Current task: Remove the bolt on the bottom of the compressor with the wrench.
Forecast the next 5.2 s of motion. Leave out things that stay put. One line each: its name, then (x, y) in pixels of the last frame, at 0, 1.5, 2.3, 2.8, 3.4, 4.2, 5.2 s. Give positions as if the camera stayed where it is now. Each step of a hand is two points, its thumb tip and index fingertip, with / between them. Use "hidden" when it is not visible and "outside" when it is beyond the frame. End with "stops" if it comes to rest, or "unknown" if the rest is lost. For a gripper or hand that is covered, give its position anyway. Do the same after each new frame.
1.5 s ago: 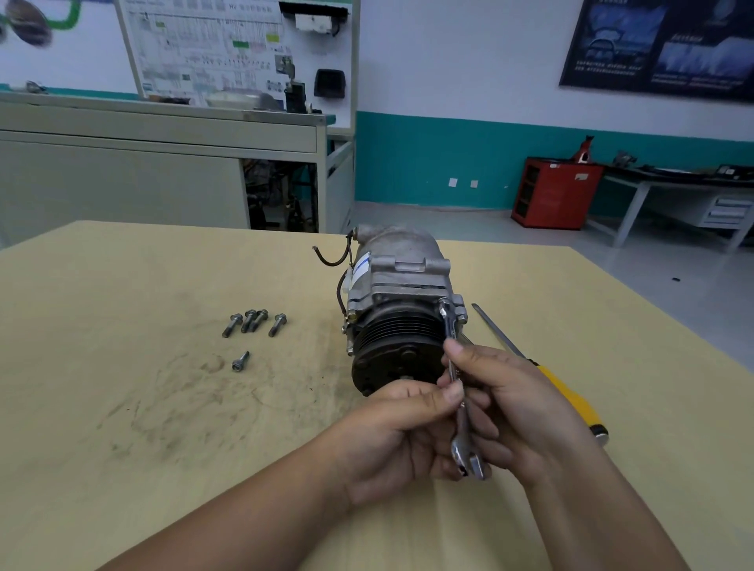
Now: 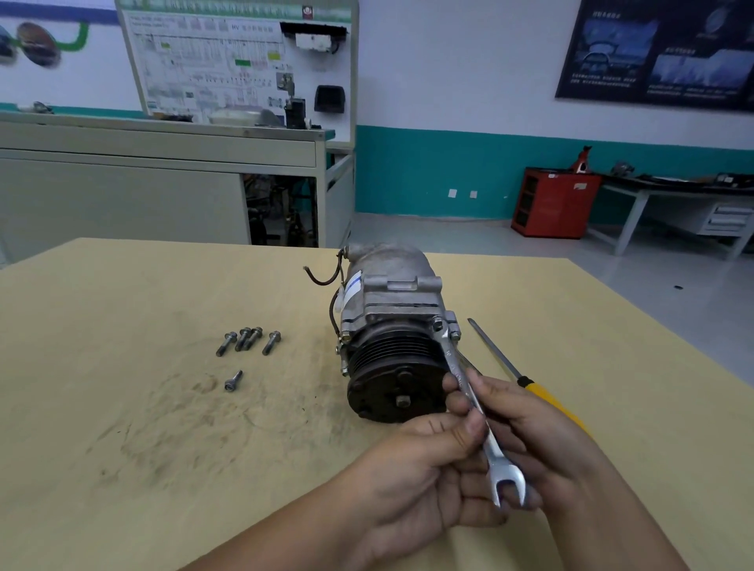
silver open-end wrench: (475, 410) (459, 404) (472, 413) (476, 411) (480, 414) (481, 413) (466, 401)
left hand: (496, 416)/(521, 449) (471, 420)/(498, 448) (501, 440)/(522, 485) (503, 442)/(531, 489) (504, 438)/(533, 484) (507, 443)/(535, 490) (512, 421)/(522, 476)
right hand: (457, 376)/(435, 391) (447, 365)/(440, 388) (455, 370)/(423, 398) (456, 367)/(428, 400) (456, 363)/(431, 398) (457, 361)/(432, 399) (439, 350)/(438, 390)

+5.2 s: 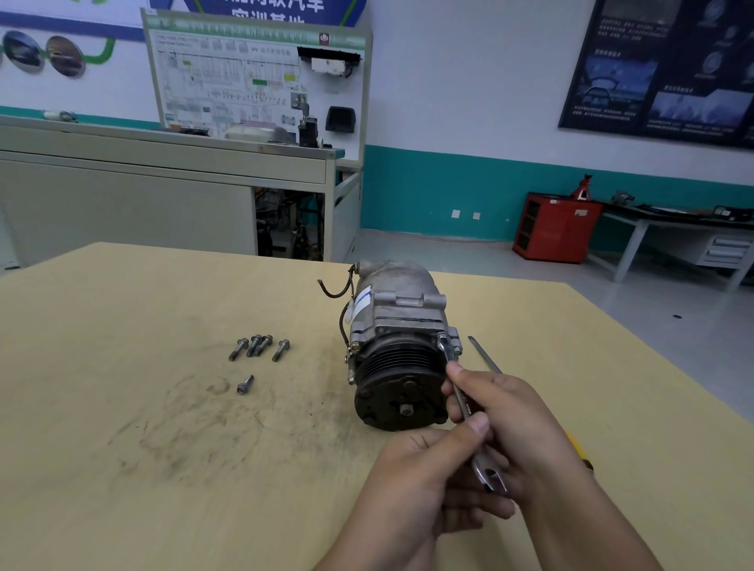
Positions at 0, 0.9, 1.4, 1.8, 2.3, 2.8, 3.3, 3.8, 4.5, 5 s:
silver open-end wrench: (465, 409) (460, 424) (466, 414) (465, 418) (450, 416) (458, 419) (470, 411) (471, 424) (499, 418) (511, 421)
left hand: (506, 425)/(514, 476) (471, 436)/(499, 482) (486, 444)/(519, 462) (472, 428)/(509, 462) (460, 423)/(489, 456) (478, 439)/(490, 468) (480, 425)/(510, 446) (487, 433)/(520, 475) (433, 325)/(441, 309) (443, 330)/(436, 326)
right hand: (441, 362)/(440, 398) (441, 387)/(440, 413) (456, 388)/(435, 405) (445, 380)/(446, 405) (443, 386)/(422, 400) (441, 390)/(441, 410) (459, 382)/(449, 392) (459, 391)/(437, 401) (471, 386)/(449, 394) (488, 394)/(471, 400)

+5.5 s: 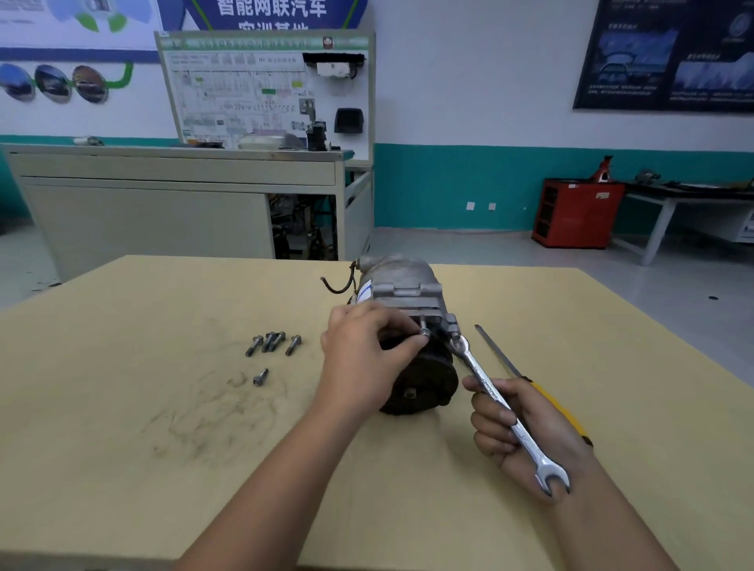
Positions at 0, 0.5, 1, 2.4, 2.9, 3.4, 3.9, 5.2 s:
silver open-end wrench: (504, 409) (502, 409) (498, 407) (491, 405) (489, 404) (467, 402) (471, 412) (466, 400)
short steel flange bolt: (424, 331) (253, 369) (249, 373) (258, 380) stops
left hand: (426, 333)/(423, 333) (274, 370)/(272, 369) (272, 374)/(266, 368) (512, 434)/(532, 469) (508, 417)/(521, 452) (470, 431)/(491, 452) (496, 435)/(500, 463) (476, 422)/(500, 447)
right hand: (481, 385)/(463, 388) (482, 384)/(456, 384) (480, 383)/(449, 380) (475, 366)/(458, 379) (472, 365)/(462, 383) (462, 395)/(440, 395) (459, 397)/(451, 405) (467, 387)/(437, 392)

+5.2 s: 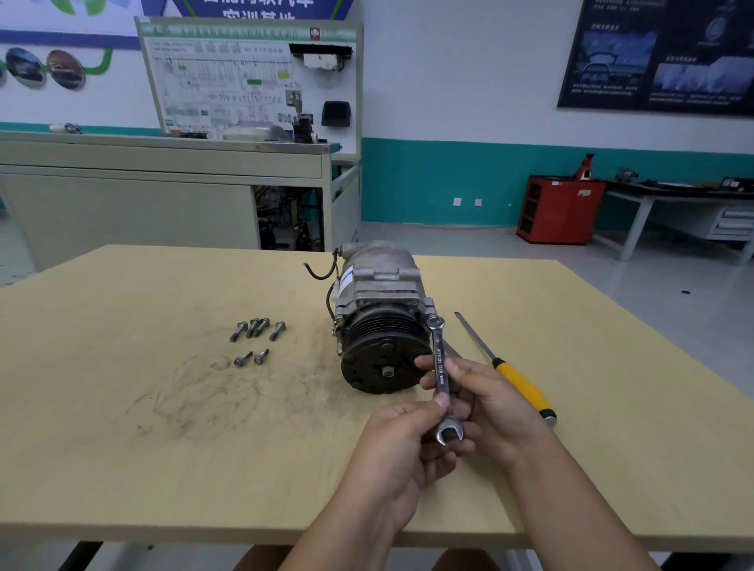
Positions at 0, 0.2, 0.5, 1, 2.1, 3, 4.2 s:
silver open-end wrench: (441, 374) (440, 383) (442, 388) (459, 380) (457, 382) (458, 380) (436, 372)
left hand: (449, 394)/(470, 414) (444, 406)/(461, 425) (462, 406)/(465, 429) (477, 402)/(496, 417) (471, 406)/(489, 422) (475, 402)/(493, 414) (445, 383)/(462, 401)
right hand: (441, 363)/(414, 368) (433, 369)/(420, 378) (431, 369)/(426, 382) (447, 358)/(423, 362) (447, 356)/(414, 363) (443, 348)/(420, 368) (433, 350)/(403, 360)

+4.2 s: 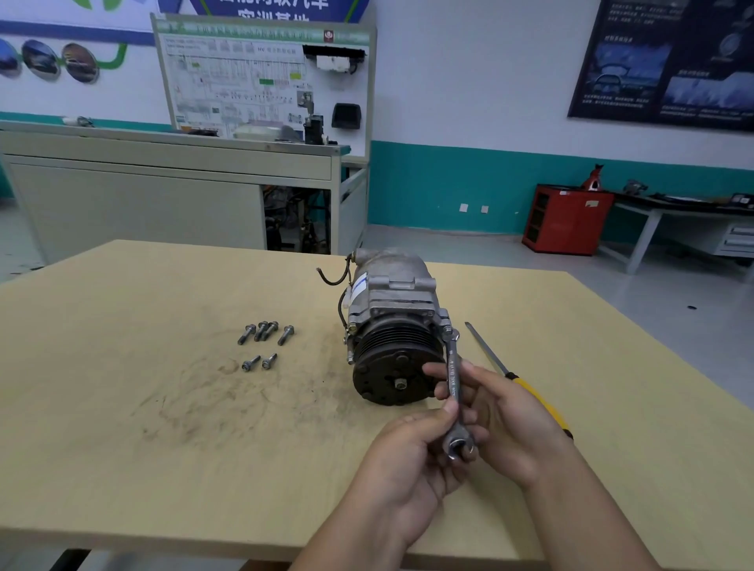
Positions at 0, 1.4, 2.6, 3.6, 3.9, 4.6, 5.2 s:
silver open-end wrench: (454, 389) (471, 390) (470, 400) (461, 390) (454, 392) (474, 397) (486, 389)
left hand: (464, 401)/(482, 421) (477, 398)/(506, 418) (497, 412)/(514, 455) (479, 390)/(496, 426) (459, 401)/(477, 435) (495, 409)/(505, 442) (494, 389)/(528, 417)
right hand: (449, 364)/(418, 374) (452, 364)/(454, 383) (450, 376)/(449, 395) (438, 362)/(442, 388) (446, 368)/(429, 377) (451, 369)/(457, 390) (458, 356)/(461, 372)

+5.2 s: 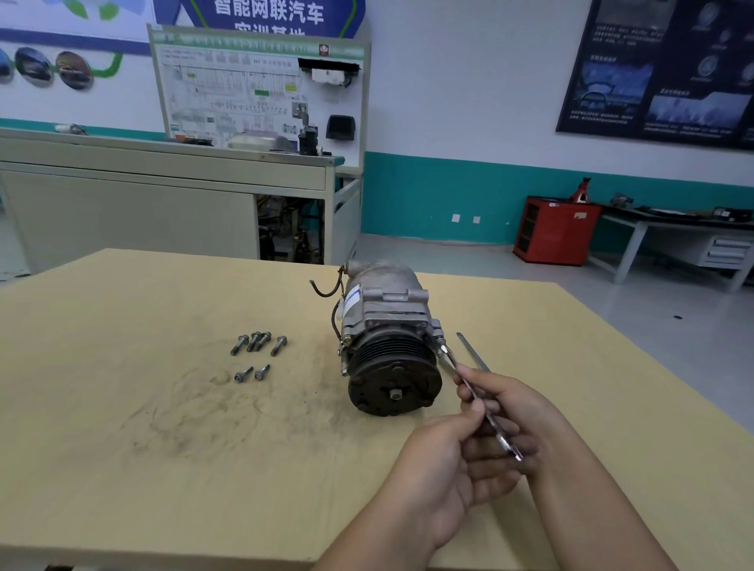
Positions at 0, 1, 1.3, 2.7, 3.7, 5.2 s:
silver open-end wrench: (477, 400) (466, 415) (481, 402) (470, 400) (404, 395) (416, 400)
left hand: (485, 400)/(518, 428) (474, 417)/(503, 433) (481, 404)/(521, 414) (472, 398)/(504, 412) (401, 417)/(430, 439) (410, 421)/(440, 443)
right hand: (450, 367)/(452, 383) (444, 373)/(451, 401) (449, 366)/(453, 392) (454, 368)/(465, 390) (441, 332)/(436, 361) (445, 334)/(443, 349)

